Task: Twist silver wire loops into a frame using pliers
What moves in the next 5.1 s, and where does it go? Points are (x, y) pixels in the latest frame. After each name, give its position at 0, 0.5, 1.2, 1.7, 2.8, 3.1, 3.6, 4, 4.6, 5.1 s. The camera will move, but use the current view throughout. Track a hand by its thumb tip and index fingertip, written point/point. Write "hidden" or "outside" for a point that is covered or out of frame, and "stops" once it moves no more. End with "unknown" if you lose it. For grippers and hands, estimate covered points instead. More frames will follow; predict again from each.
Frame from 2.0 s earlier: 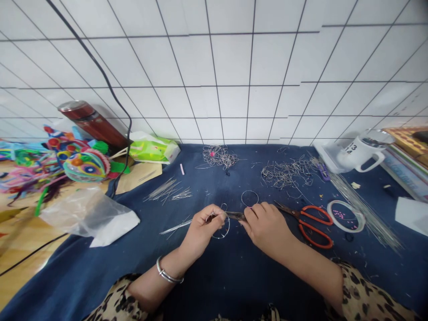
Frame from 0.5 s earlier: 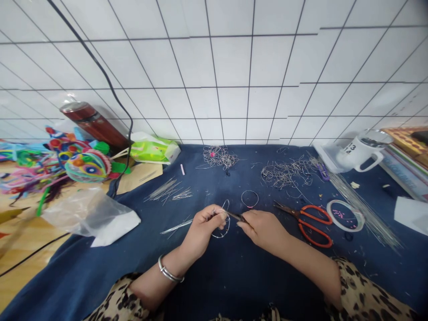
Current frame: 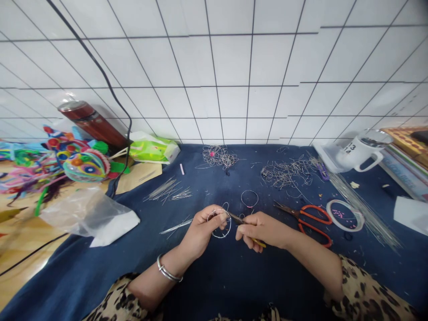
yellow-handled pliers: (245, 225) (244, 214) (241, 215) (241, 215) stops
right hand: (240, 228)/(239, 239) (244, 219)/(249, 220) (245, 219)/(247, 210) (245, 220)/(247, 213) (244, 220)/(246, 211) (242, 220)/(248, 217) (243, 219)/(249, 219) (243, 221)/(248, 219) (247, 219)/(247, 212) (243, 222)/(249, 221)

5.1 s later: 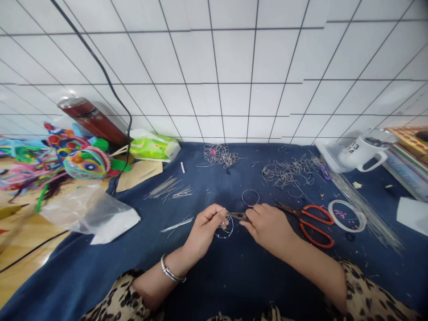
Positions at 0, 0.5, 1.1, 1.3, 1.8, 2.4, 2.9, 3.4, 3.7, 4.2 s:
yellow-handled pliers: (243, 218) (245, 218) (244, 215) (243, 215) (243, 216) (243, 216) (244, 216) (244, 216) (245, 212) (236, 233)
left hand: (226, 211)/(228, 220) (225, 210)/(226, 220) (225, 210)/(226, 220) (224, 209)/(226, 219) (225, 211)/(227, 221) (226, 211)/(229, 220) (226, 212)/(229, 219) (225, 210)/(228, 220) (224, 208)/(228, 217) (221, 209)/(227, 210)
right hand: (244, 222)/(251, 221) (242, 223)/(250, 222) (245, 219)/(251, 218) (245, 219)/(251, 217) (245, 219)/(249, 211) (250, 217)/(249, 211) (248, 218)/(253, 218) (246, 220)/(253, 218) (247, 216)/(254, 216) (236, 228)/(233, 251)

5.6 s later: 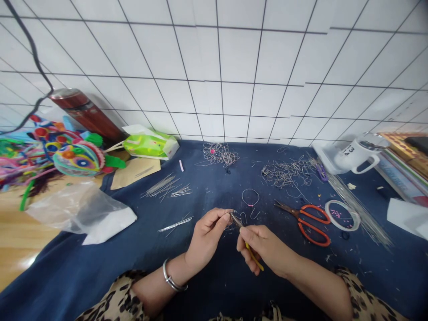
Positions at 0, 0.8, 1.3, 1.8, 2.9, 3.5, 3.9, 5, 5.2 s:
yellow-handled pliers: (242, 230) (248, 223) (243, 230) (244, 228) (243, 224) (237, 229) (238, 228) (248, 218) (247, 217)
right hand: (242, 228)/(240, 249) (245, 226)/(251, 240) (243, 228)/(240, 249) (243, 226)/(241, 245) (245, 222)/(243, 241) (238, 227)/(235, 245) (240, 225)/(235, 242) (248, 223)/(255, 220) (247, 223)/(255, 219)

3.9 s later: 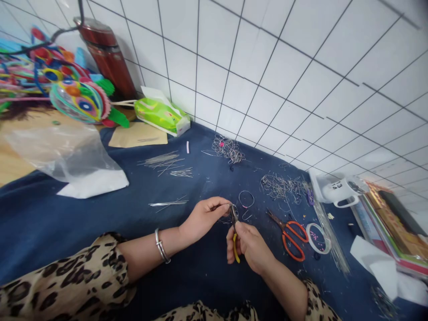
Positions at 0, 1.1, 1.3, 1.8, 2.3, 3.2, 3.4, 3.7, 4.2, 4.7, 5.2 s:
yellow-handled pliers: (235, 225) (246, 218) (245, 217) (244, 217) (243, 215) (243, 213) (242, 213) (243, 214) (243, 215) stops
left hand: (229, 206)/(233, 206) (231, 211)/(232, 214) (231, 212)/(232, 215) (230, 212)/(231, 216) (228, 211)/(230, 215) (229, 211)/(231, 214) (230, 211)/(231, 213) (230, 210)/(231, 214) (230, 210)/(232, 214) stops
right hand: (238, 222)/(229, 236) (245, 223)/(251, 222) (245, 222)/(252, 220) (245, 222)/(251, 217) (249, 219)/(249, 210) (248, 218)/(249, 208) (248, 218)/(248, 208) (248, 218)/(249, 209) (247, 218)/(249, 210) (246, 219)/(248, 214) (247, 221)/(250, 216)

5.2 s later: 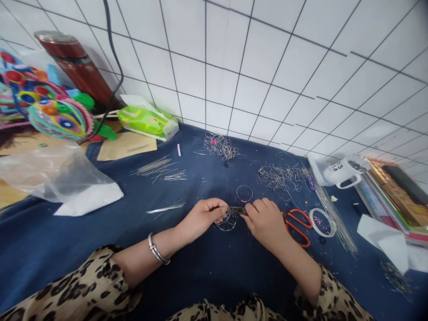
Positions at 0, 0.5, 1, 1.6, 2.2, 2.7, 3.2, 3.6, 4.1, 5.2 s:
yellow-handled pliers: (243, 211) (243, 214) (244, 219) (245, 221) (245, 218) (245, 218) (245, 219) (245, 218) (245, 218) (250, 214)
round silver wire loop frame: (227, 219) (224, 224) (223, 228) (224, 228) (227, 226) (230, 225) stops
left hand: (227, 210)/(230, 213) (227, 213)/(229, 219) (228, 216)/(229, 223) (230, 215)/(229, 221) (230, 214)/(229, 220) (231, 215)/(230, 221) (232, 215)/(232, 219) (230, 214)/(232, 218) (230, 214)/(232, 218) (233, 212)/(234, 215)
right hand: (245, 215)/(248, 209) (247, 218)/(252, 216) (246, 220)/(252, 220) (242, 226)/(247, 227) (249, 221)/(253, 219) (255, 220)/(253, 216) (258, 221)/(254, 217) (258, 221)/(254, 217) (258, 220)/(254, 218) (248, 218)/(250, 224)

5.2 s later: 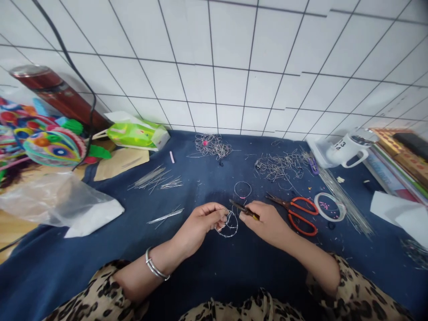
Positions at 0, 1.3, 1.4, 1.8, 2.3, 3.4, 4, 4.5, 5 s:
yellow-handled pliers: (246, 210) (242, 219) (242, 220) (248, 212) (246, 212) (242, 214) (252, 201) (258, 209) (255, 214)
round silver wire loop frame: (227, 224) (225, 228) (225, 227) (231, 217) (224, 218) (224, 219) (221, 215) (217, 210) (219, 212)
left hand: (227, 211)/(229, 214) (220, 205)/(226, 204) (221, 205)/(226, 204) (225, 209)/(227, 205) (220, 207)/(221, 203) (221, 211)/(224, 206) (217, 203)/(216, 187) (212, 197)/(212, 181) (215, 200)/(216, 183)
right hand: (243, 215)/(247, 220) (235, 223)/(238, 228) (235, 224)/(237, 228) (240, 216)/(242, 221) (241, 215)/(244, 217) (244, 217)/(247, 219) (251, 204)/(256, 206) (258, 211)/(271, 214) (255, 216)/(266, 215)

